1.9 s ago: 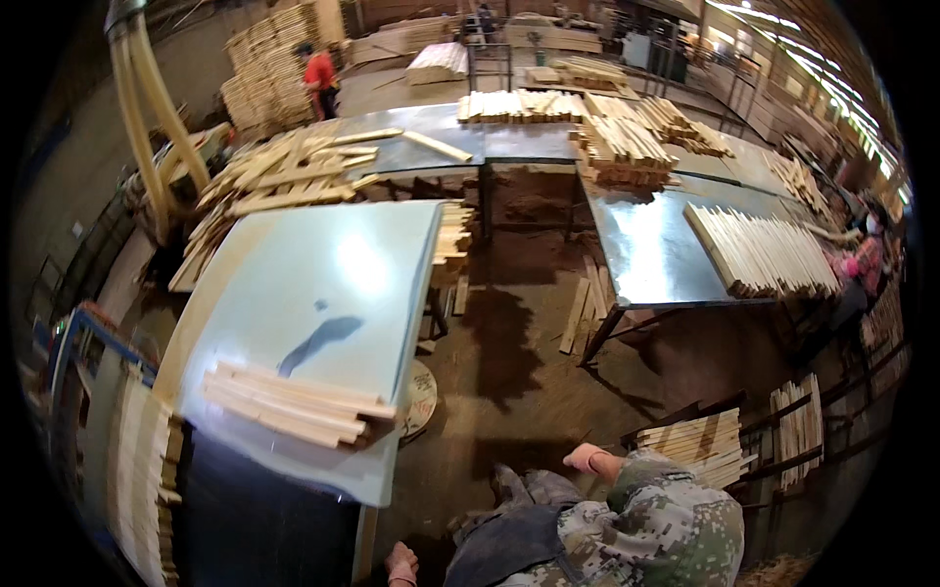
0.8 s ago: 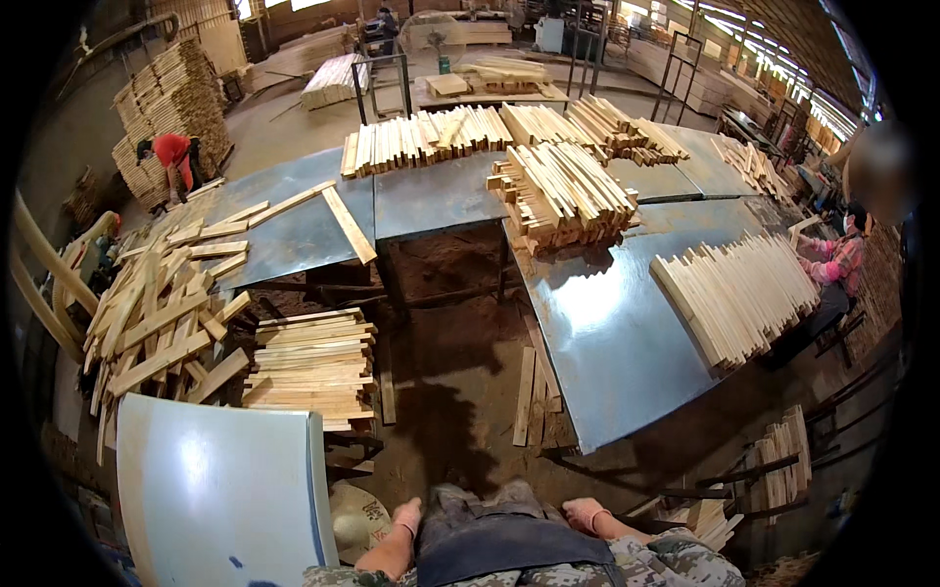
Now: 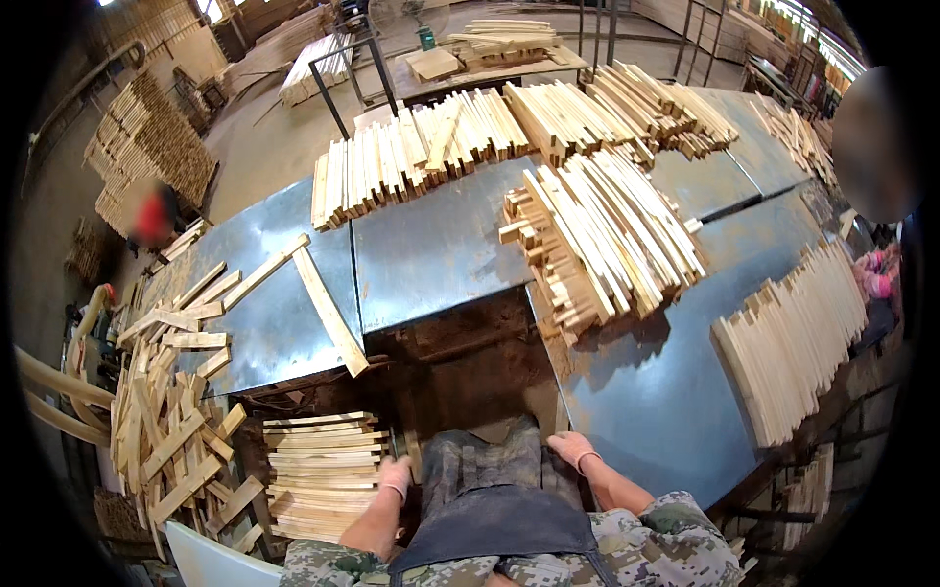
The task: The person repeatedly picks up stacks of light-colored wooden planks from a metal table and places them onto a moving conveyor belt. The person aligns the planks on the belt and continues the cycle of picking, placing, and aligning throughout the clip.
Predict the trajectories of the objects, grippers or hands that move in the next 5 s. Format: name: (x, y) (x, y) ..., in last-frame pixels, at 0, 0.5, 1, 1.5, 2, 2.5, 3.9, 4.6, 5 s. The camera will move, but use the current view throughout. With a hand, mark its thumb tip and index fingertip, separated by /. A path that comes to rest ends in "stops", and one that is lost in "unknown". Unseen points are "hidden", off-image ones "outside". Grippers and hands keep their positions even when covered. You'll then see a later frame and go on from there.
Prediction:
single flat wooden plank: (329, 311) (320, 305) (285, 298) (252, 265) stops
pair of wooden planks: (441, 134) (441, 134) (441, 134) (436, 135) (410, 139) (409, 185) (543, 225) hidden hidden
left hand: (409, 459)/(399, 460) (367, 358)/(332, 357) (319, 344)/(311, 345) (318, 258)/(303, 256) (418, 172)/(411, 181) (416, 206)/(421, 214) (414, 289)/(415, 295) (317, 236)/(301, 240) (319, 229)/(306, 236)
right hand: (551, 440)/(556, 443) (480, 366)/(478, 368) (431, 280)/(438, 289) (426, 175)/(443, 159) (416, 189)/(423, 164) (420, 210)/(419, 197) (564, 275)/(582, 250) (407, 209)/(426, 189) (414, 207)/(431, 187)

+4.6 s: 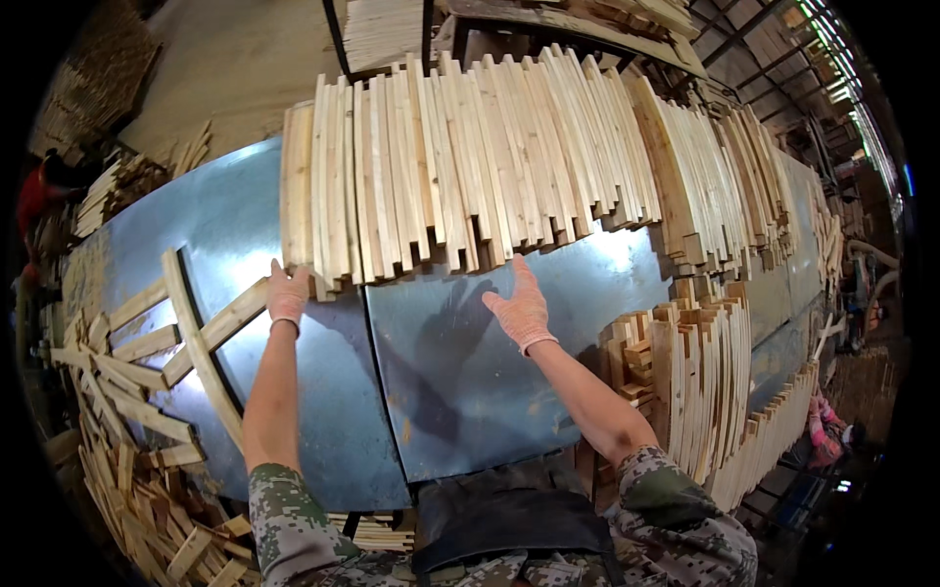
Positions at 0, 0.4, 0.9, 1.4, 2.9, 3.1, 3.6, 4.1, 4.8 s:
wide batch of wooden slats: (388, 176) (396, 180) (400, 177) (417, 315) (422, 435) (416, 486) outside outside outside
left hand: (304, 268)/(273, 260) (306, 253)/(284, 260) (337, 214)/(306, 218) (363, 392)/(335, 384) (381, 522)/(365, 494) (407, 573)/(375, 551) outside outside outside
right hand: (489, 295)/(522, 257) (492, 277)/(522, 240) (490, 272)/(516, 237) (521, 431)/(540, 399) (521, 381)/(521, 375) (515, 440)/(481, 410) outside outside outside

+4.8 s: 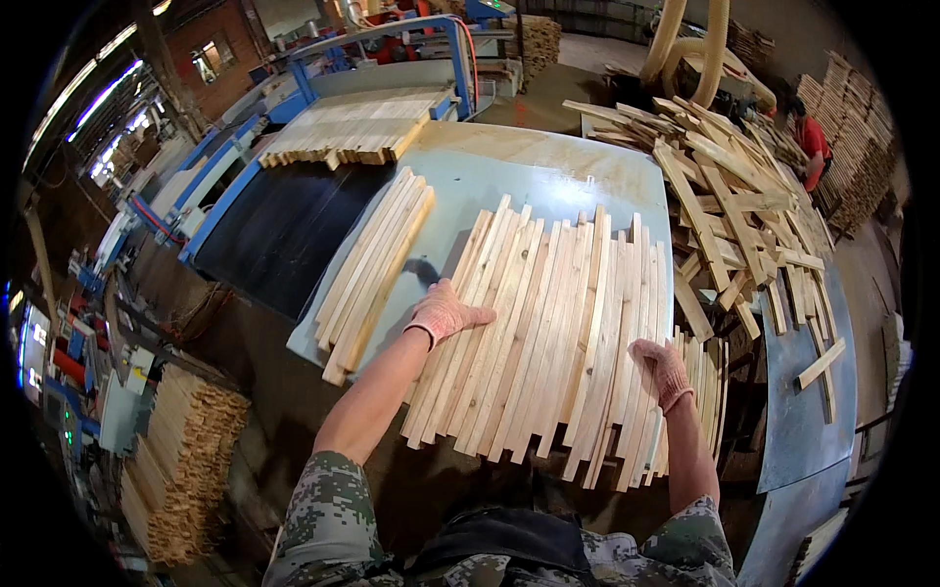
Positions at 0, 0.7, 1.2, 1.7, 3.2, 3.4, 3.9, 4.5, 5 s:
wide batch of wooden slats: (543, 340) (480, 275) (464, 280) (474, 274) (478, 256) (486, 258) (471, 266) stops
small bundle of wooden slats: (372, 267) (377, 260) (389, 268) (409, 267) (415, 269) (420, 263) (407, 263) stops
left hand: (490, 316)/(453, 289) (366, 247)/(351, 250) (372, 255)/(365, 247) (377, 249)/(371, 248) (389, 248)/(372, 231) stops
right hand: (645, 340)/(654, 338) (574, 271)/(572, 281) (570, 256)/(608, 271) (595, 254)/(625, 265) (601, 251)/(620, 277) (611, 248)/(634, 259) (585, 252)/(621, 263) stops

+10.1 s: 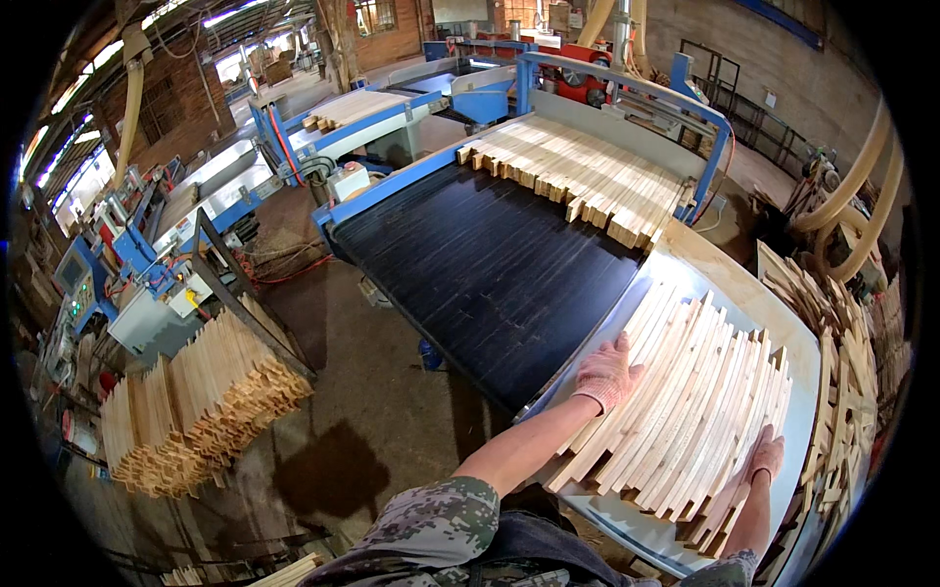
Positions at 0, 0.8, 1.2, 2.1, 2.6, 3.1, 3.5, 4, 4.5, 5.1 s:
wide batch of wooden slats: (696, 414) (702, 417) (697, 421) (695, 421) (691, 421) (692, 419) (686, 420) (693, 418) (686, 399) (521, 279)
small bundle of wooden slats: (620, 377) (621, 375) (618, 368) (618, 368) (607, 358) (614, 358) (609, 367) (612, 374) (606, 360) (445, 228)
left hand: (642, 367)/(619, 332) (641, 368)/(619, 333) (635, 369)/(615, 332) (635, 369)/(614, 332) (621, 364)/(605, 330) (618, 360)/(604, 323) (627, 371)/(610, 333) (631, 366)/(610, 336) (632, 344)/(602, 306) (465, 238)/(444, 215)
right hand: (771, 427)/(783, 438) (770, 428)/(777, 441) (770, 430)/(776, 446) (770, 429)/(776, 445) (764, 426)/(770, 442) (765, 424)/(767, 441) (767, 430)/(774, 445) (770, 449)/(753, 466) (758, 450)/(752, 470) (598, 321)/(604, 339)

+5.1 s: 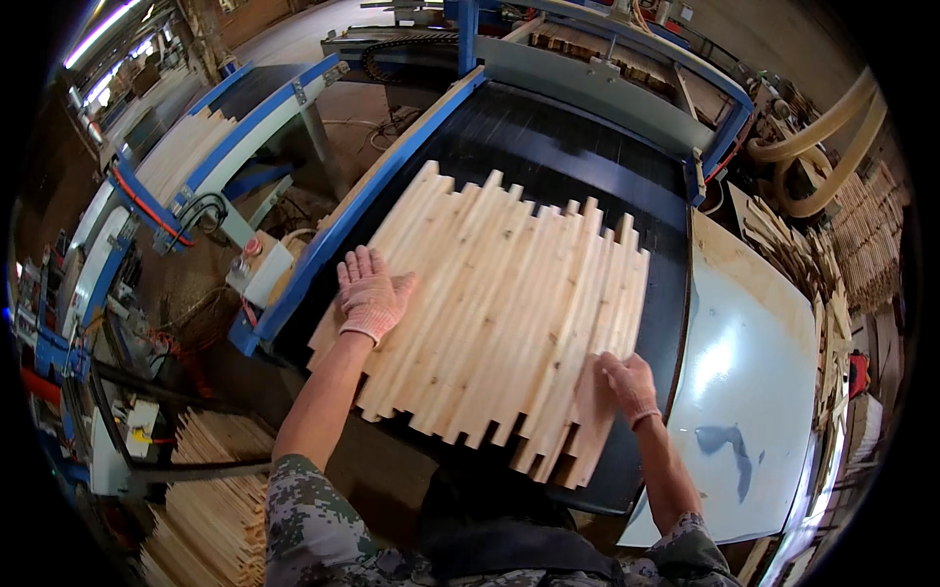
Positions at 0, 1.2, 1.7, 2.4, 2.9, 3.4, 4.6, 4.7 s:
left hand: (411, 277)/(371, 247) (636, 541)/(637, 537) (576, 505)/(568, 501) outside outside outside outside outside
right hand: (605, 357)/(611, 369) (555, 581)/(549, 581) (468, 582)/(459, 577) outside outside outside outside outside

